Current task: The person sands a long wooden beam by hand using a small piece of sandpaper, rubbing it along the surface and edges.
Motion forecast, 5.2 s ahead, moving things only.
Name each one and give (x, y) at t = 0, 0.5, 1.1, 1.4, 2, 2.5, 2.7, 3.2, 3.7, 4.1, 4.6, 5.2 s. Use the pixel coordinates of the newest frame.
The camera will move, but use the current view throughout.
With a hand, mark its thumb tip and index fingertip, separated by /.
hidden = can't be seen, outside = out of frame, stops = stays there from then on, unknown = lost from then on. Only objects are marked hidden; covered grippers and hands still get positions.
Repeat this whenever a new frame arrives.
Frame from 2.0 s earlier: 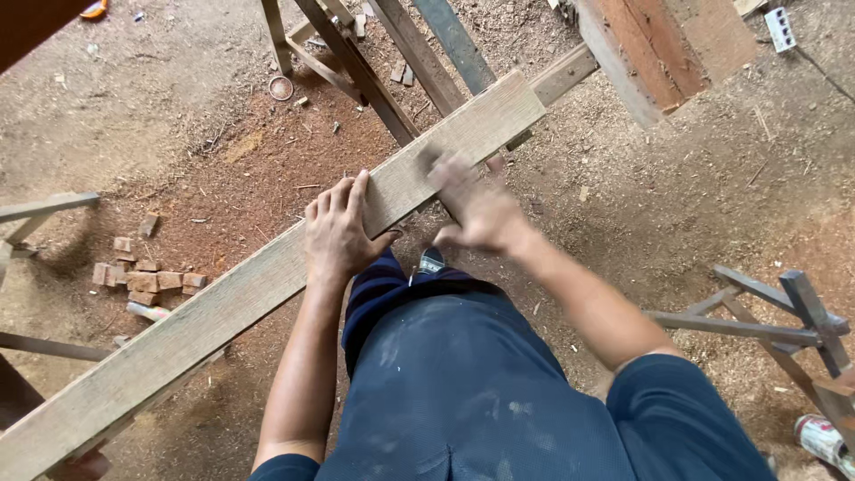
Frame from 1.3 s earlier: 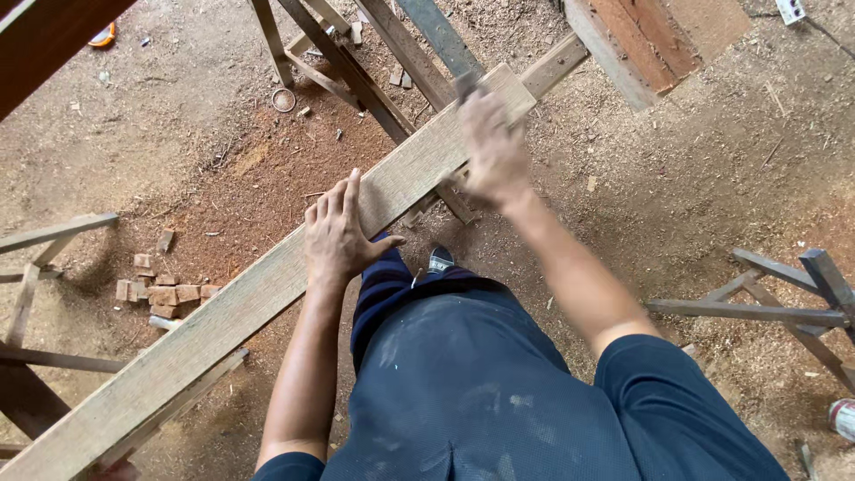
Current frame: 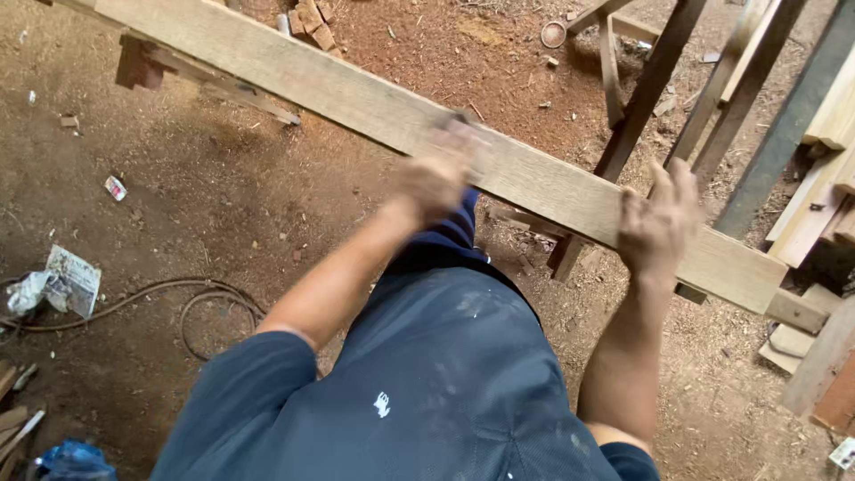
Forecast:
long pale wooden beam: (434, 134) (414, 135) (414, 150) (436, 167) (439, 158) (441, 165) (478, 178) (465, 167) (479, 168) (486, 172) stops
small piece of sandpaper: (460, 130) (400, 108) (372, 123) (269, 113) (297, 106) (289, 132) (403, 161) (355, 134) (367, 132) (258, 91) (216, 65) (289, 95)
left hand: (464, 156)/(479, 142) (418, 136)/(426, 125) (366, 139)/(384, 135) (288, 114)/(309, 121) (325, 122)/(342, 122) (324, 161)/(326, 134) (392, 178)/(404, 158) (345, 127)/(359, 119) (327, 129)/(336, 115) (245, 97)/(258, 92) (247, 88)/(267, 93) (304, 101)/(319, 114)
right hand: (633, 183)/(653, 165) (561, 156)/(572, 170) (516, 197)/(554, 140) (425, 206)/(457, 116) (426, 197)/(455, 122) (425, 204)/(444, 125) (423, 203)/(435, 124) (427, 197)/(454, 121) stops

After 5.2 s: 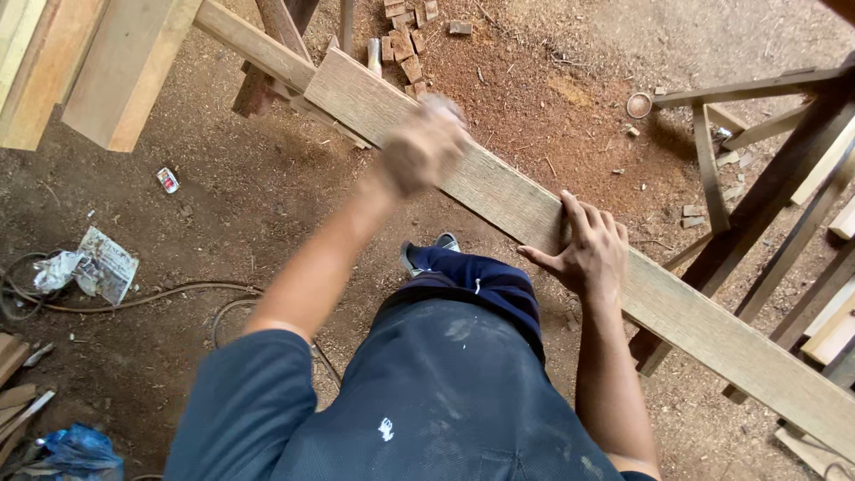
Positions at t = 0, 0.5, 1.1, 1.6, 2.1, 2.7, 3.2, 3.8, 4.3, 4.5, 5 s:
long pale wooden beam: (593, 258) (600, 252) (612, 252) (606, 235) (604, 233) (597, 221) (601, 220) (594, 222) (620, 222) (629, 214) (670, 187)
small piece of sandpaper: (442, 115) (442, 130) (507, 193) (470, 155) (533, 194) (514, 117) (535, 120) (515, 98) (564, 184) (584, 139) (797, 217)
left hand: (459, 129)/(463, 144) (451, 147)/(458, 139) (465, 164)/(466, 146) (412, 131)/(429, 110) (523, 203)/(533, 204) (529, 162)/(530, 164) (537, 171)/(533, 164) (527, 147)/(533, 123) (541, 167)/(562, 145) (539, 86)/(528, 65) (551, 85)/(549, 46)
right hand: (518, 253)/(569, 192) (532, 248)/(586, 186) (539, 247)/(589, 180) (543, 241)/(597, 180) (542, 241)/(599, 179) (536, 233)/(595, 173) (539, 231)/(597, 171) (533, 231)/(590, 173) (609, 207)/(647, 154) (504, 169)/(566, 113) (717, 209)/(795, 202)

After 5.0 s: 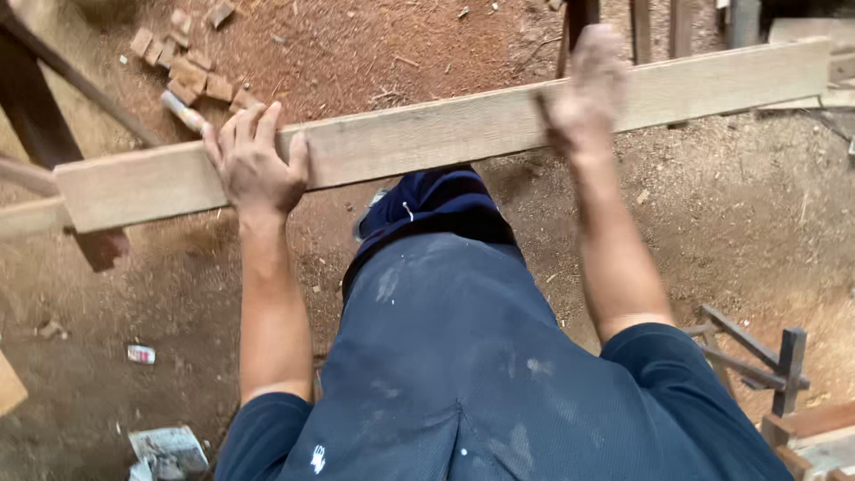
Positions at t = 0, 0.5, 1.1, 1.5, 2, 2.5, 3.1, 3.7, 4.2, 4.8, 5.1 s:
long pale wooden beam: (448, 131) (433, 133) (377, 137) (358, 142) (365, 131) (353, 141) (362, 134) (359, 142) (368, 145) (383, 144) (373, 146)
small piece of sandpaper: (598, 48) (647, 43) (683, 46) (636, 41) (638, 44) (651, 51) (700, 43) (552, 65) (527, 77) (496, 104) (677, 62)
left hand: (296, 135)/(272, 109) (336, 123)/(309, 97) (402, 168)/(380, 82) (428, 173)/(413, 80) (430, 162)/(434, 95) (461, 168)/(466, 84) (465, 164)/(466, 75) (459, 169)/(464, 84) (462, 164)/(466, 84) (467, 170)/(457, 86) (457, 171)/(460, 91)
right hand: (531, 97)/(589, 36) (570, 56)/(639, 7) (587, 52)/(603, 39) (586, 67)/(642, 8) (600, 81)/(595, 58) (608, 78)/(624, 28) (626, 49)/(708, 18) (506, 125)/(547, 96) (475, 139)/(511, 72) (446, 180)/(484, 95) (606, 75)/(680, 27)

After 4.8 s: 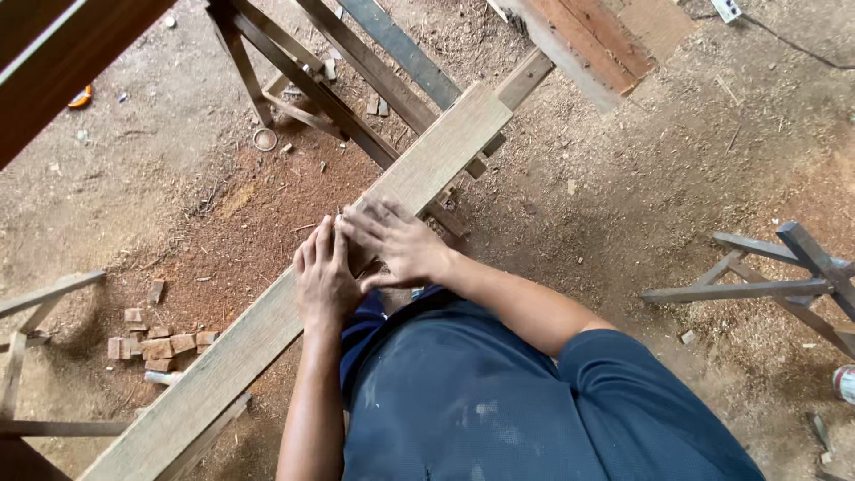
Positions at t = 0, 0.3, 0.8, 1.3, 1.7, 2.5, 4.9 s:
long pale wooden beam: (287, 307) (287, 309) (298, 297) (293, 297) (300, 293) (311, 288) (383, 281)
small piece of sandpaper: (363, 218) (489, 92) (508, 116) (468, 139) (374, 220) (493, 141) (401, 247)
left hand: (386, 268)/(336, 217) (381, 272)/(341, 217) (399, 266)/(353, 208) (375, 258)/(328, 219) (337, 255)/(328, 237) (319, 249)/(316, 264) (287, 302)/(288, 314)
right hand: (365, 293)/(346, 221) (442, 137)/(474, 67) (464, 158)/(481, 108) (432, 186)/(450, 126) (380, 253)/(361, 213) (451, 173)/(485, 116) (387, 276)/(376, 231)

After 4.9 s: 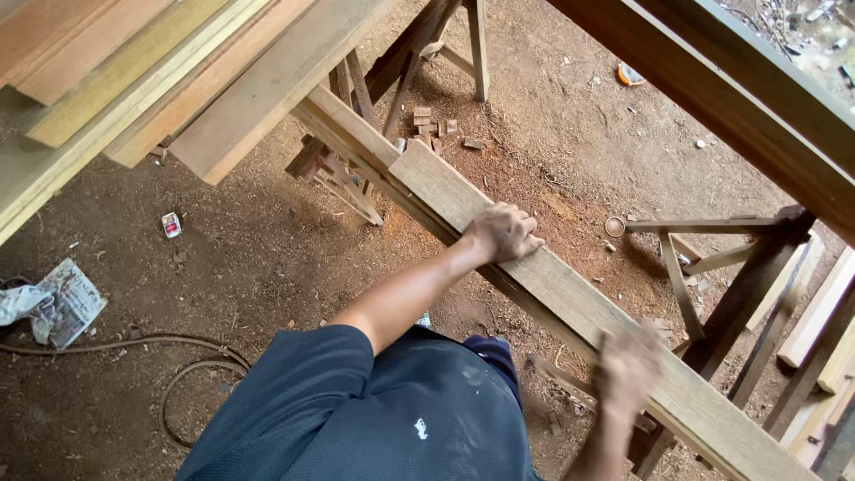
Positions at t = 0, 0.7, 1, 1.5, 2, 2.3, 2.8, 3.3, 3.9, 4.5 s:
long pale wooden beam: (608, 331) (617, 331) (610, 333) (604, 322) (609, 317) (607, 321) (606, 341) (613, 337) (610, 337) (566, 295)
small piece of sandpaper: (641, 339) (675, 350) (547, 244) (596, 285) (632, 320) (566, 254) (582, 294) (546, 259) (556, 292) (612, 304)
left hand: (545, 243)/(521, 240) (533, 232)/(509, 226) (530, 221)/(517, 217) (507, 213)/(487, 206) (502, 192)/(485, 203) (502, 190)/(484, 195) (487, 199)/(471, 204) (487, 214)/(468, 204) (456, 248)/(452, 194) (451, 283)/(494, 223)
right hand: (598, 327)/(645, 312) (611, 326)/(663, 315) (507, 262)/(550, 231) (531, 299)/(589, 266) (564, 324)/(622, 294) (504, 279)/(562, 240) (503, 310)/(573, 275) (493, 297)/(542, 249) (529, 331)/(568, 269) (589, 342)/(618, 280)

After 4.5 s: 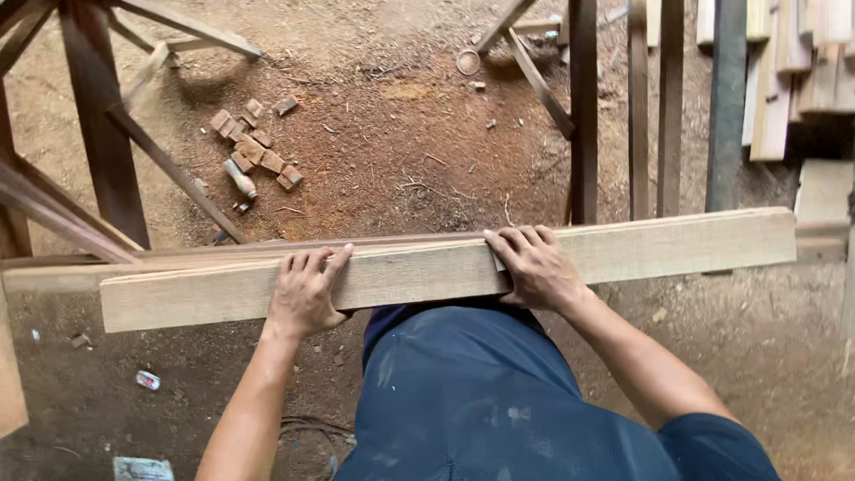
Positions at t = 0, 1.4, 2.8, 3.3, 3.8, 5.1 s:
long pale wooden beam: (454, 269) (401, 169) (414, 188) (412, 180) (404, 175) (386, 137)
small piece of sandpaper: (500, 254) (365, 225) (394, 180) (361, 230) (363, 330) (353, 303)
left hand: (348, 317)/(347, 242) (380, 330)/(290, 316) (407, 325)/(322, 319) (406, 318)/(326, 316) (380, 319)/(339, 319) (372, 328)/(364, 321)
right hand: (499, 299)/(490, 229) (387, 253)/(354, 235) (401, 236)/(376, 187) (390, 281)/(357, 228) (401, 373)/(364, 330) (334, 261)/(341, 241)

